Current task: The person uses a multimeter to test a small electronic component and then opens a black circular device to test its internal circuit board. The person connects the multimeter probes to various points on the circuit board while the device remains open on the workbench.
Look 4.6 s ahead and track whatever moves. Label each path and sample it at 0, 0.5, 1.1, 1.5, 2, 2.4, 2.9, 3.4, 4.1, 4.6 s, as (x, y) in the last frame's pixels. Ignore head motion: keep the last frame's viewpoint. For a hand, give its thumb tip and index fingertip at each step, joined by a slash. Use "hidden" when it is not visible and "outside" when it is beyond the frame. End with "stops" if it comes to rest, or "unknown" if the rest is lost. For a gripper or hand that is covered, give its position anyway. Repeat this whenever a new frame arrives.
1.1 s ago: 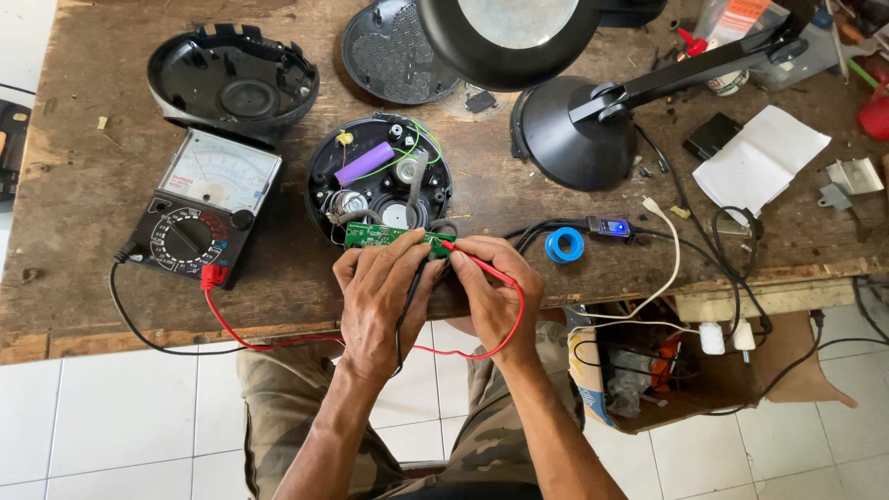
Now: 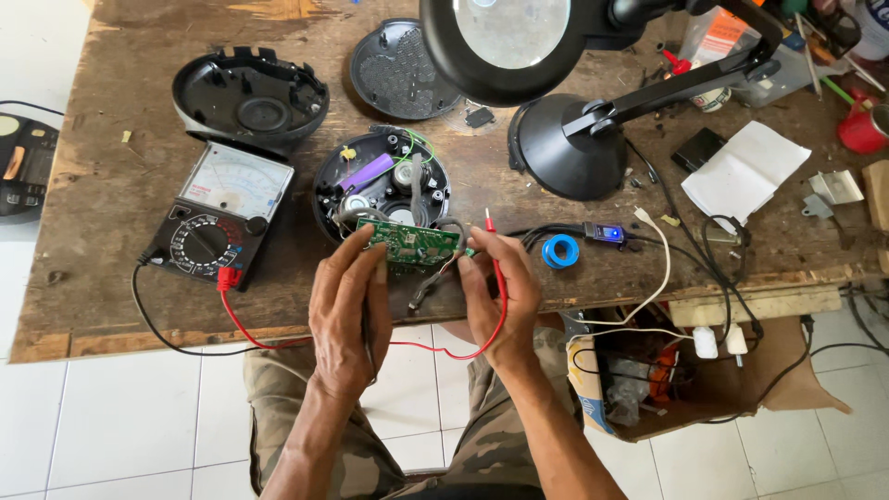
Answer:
green circuit board: (410, 243) (406, 247) (404, 243) (398, 243) (406, 233) (409, 224) (411, 225) (408, 219) stops
red multimeter probe: (492, 233) (469, 229) (474, 231) (470, 233) (476, 216) (521, 170) (524, 183) (527, 195) stops
black multimeter probe: (367, 317) (354, 293) (345, 281) (346, 282) (362, 290) (362, 281) (363, 286) (365, 278) stops
black magnifying lamp: (511, 31) (511, 31) (511, 31) (511, 31) (511, 31) (511, 31) (505, 55) (508, 152) stops
left hand: (384, 274)/(388, 255) (379, 255)/(359, 222) (376, 252)/(357, 218) (373, 255)/(355, 216) (401, 264)/(361, 214) (398, 254)/(358, 201) (396, 256)/(357, 205) (398, 250)/(358, 198) stops
right hand: (466, 263)/(475, 236) (438, 277)/(449, 232) (447, 250)/(448, 228) (444, 244)/(442, 236) (452, 225)/(450, 214) (495, 165)/(499, 151) (536, 115)/(530, 132) (553, 203)/(549, 208) stops

